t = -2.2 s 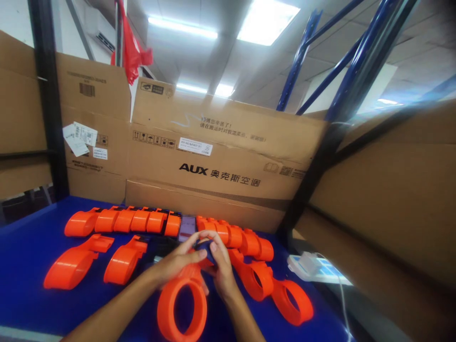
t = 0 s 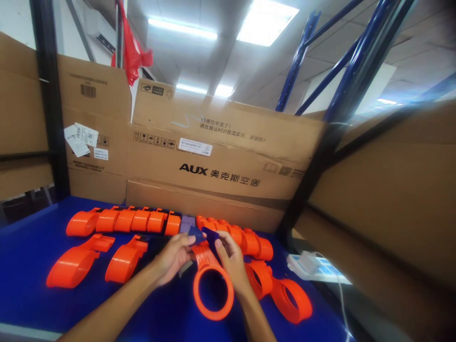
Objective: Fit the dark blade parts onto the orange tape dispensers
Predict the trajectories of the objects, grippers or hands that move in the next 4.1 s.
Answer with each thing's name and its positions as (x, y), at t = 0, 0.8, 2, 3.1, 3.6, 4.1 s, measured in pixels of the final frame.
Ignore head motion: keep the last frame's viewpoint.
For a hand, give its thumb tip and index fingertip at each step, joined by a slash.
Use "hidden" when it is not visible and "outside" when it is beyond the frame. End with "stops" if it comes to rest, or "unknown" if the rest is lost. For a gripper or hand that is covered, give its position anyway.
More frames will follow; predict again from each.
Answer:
orange tape dispenser: (210, 280) (210, 258) (193, 237) (209, 245) (186, 239) (94, 249)
dark blue side plate: (212, 237) (212, 240) (208, 248) (227, 230) (208, 223) hidden
left hand: (195, 237)/(203, 234) (200, 246)/(200, 224) (197, 243)/(196, 221) (206, 261)/(206, 227) (186, 236)/(188, 222) (98, 238)/(100, 231)
right hand: (215, 239)/(214, 235) (213, 248)/(211, 234) (203, 256)/(210, 230) (227, 244)/(222, 225) (229, 240)/(213, 227) (231, 235)/(212, 233)

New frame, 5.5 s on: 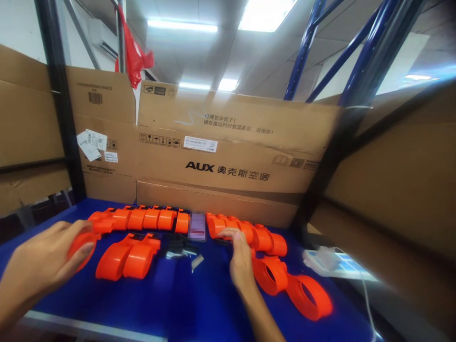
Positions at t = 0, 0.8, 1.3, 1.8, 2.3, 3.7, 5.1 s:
orange tape dispenser: (85, 242) (206, 244) (196, 235) (191, 241) (191, 244) (196, 264) (195, 266)
silver metal blade: (197, 261) hidden hidden hidden hidden hidden (220, 228)
left hand: (89, 243)/(92, 229) (210, 228)/(211, 216) (197, 221)/(199, 216) (194, 220)/(193, 221) (193, 221)/(194, 219) (205, 232)/(208, 233) (201, 228)/(201, 228)
right hand: (237, 233)/(221, 231) (229, 227)/(223, 232) (201, 260)/(201, 255) (200, 264)/(202, 263) (203, 268)/(197, 261) (221, 233)/(217, 237) (226, 232)/(222, 237)

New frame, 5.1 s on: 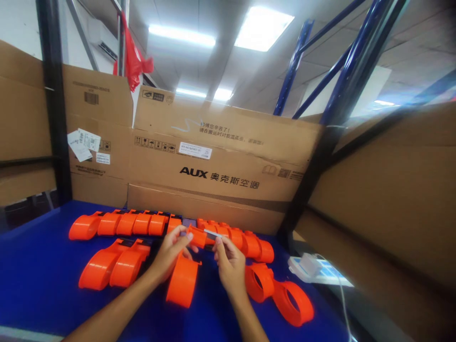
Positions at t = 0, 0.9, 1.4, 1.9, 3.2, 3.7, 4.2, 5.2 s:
orange tape dispenser: (185, 273) (188, 275) hidden hidden (191, 279) (192, 282) (186, 273) (186, 275)
silver metal blade: (212, 234) (201, 229) hidden hidden (203, 230) (199, 231) (191, 224) (191, 225)
black blade holder: hidden hidden hidden hidden (205, 237) (200, 238) (191, 229) (191, 231)
right hand: (217, 238)/(213, 243) (211, 249)/(207, 232) (214, 260)/(208, 262) (193, 266)/(182, 253) (210, 245)/(209, 233) (209, 248)/(205, 231) (218, 265)/(217, 259) (205, 255)/(204, 247)

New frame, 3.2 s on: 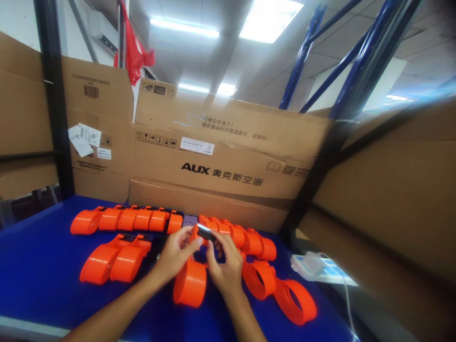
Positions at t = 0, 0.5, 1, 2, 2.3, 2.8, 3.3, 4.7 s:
orange tape dispenser: (192, 276) (193, 278) (186, 269) (187, 271) (189, 276) (190, 279) (191, 279) (193, 285)
silver metal blade: (204, 227) (200, 228) (192, 220) (193, 222) (196, 225) (198, 227) (198, 227) hidden
black blade holder: (206, 234) (201, 235) (192, 226) (193, 227) (196, 231) (198, 233) stops
dark blue side plate: hidden hidden hidden (203, 247) (215, 238) (213, 236) (210, 243) (207, 238)
left hand: (202, 238)/(202, 231) (201, 244)/(202, 234) (194, 233)/(193, 231) (195, 231)/(194, 229) (198, 235)/(197, 232) (200, 237)/(199, 231) (200, 239)/(199, 233) (204, 243)/(204, 226)
right hand: (211, 242)/(210, 230) (210, 245)/(206, 228) (220, 261)/(218, 256) (206, 252)/(205, 244) (213, 242)/(215, 234) (214, 244)/(212, 234) (210, 247)/(210, 239) (212, 228)/(204, 220)

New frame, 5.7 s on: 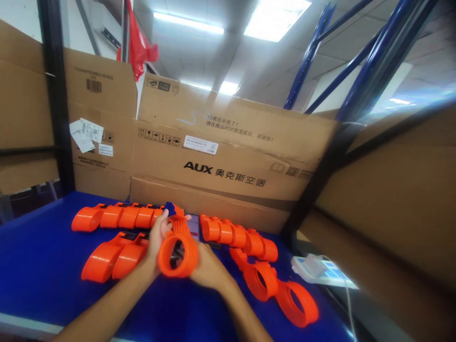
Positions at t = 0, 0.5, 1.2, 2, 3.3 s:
orange tape dispenser: (178, 249) (179, 256) (189, 269) (214, 250) (192, 230)
dark blue side plate: (170, 209) (174, 212) (191, 224) (196, 235) hidden
dark blue side plate: hidden hidden (205, 226) (217, 233) (209, 240)
left hand: (170, 209)/(184, 212) (176, 211)/(189, 215) (193, 224)/(202, 224) (198, 237)/(196, 221) (198, 236)/(193, 211)
right hand: (180, 260)/(181, 251) (207, 237)/(209, 239) (211, 225)/(205, 219) (219, 239)/(216, 225) (205, 249)/(211, 223)

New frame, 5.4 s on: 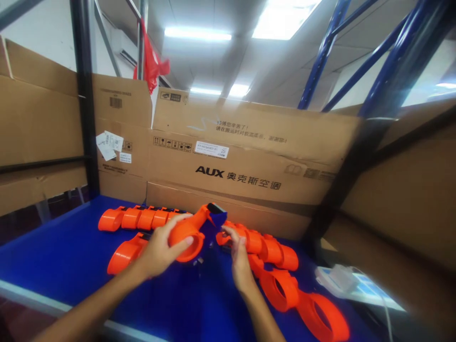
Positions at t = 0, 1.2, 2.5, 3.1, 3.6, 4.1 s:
orange tape dispenser: (189, 235) (104, 251) (98, 253) stops
orange tape dispenser: hidden (220, 232) (206, 233) (196, 238) (197, 245) (204, 257)
black blade holder: (214, 209) (127, 234) stops
silver metal blade: hidden (196, 258) hidden hidden (216, 235) (233, 224)
left hand: (190, 239)/(190, 215) (116, 239)/(111, 231) (206, 219)/(209, 222) (195, 214)/(196, 226) (198, 217)/(200, 222) (210, 226)/(212, 220)
right hand: (242, 238)/(221, 226) (227, 244)/(229, 221) (207, 252)/(208, 228) (201, 262)/(201, 258) (219, 238)/(220, 242) (237, 228)/(236, 226)

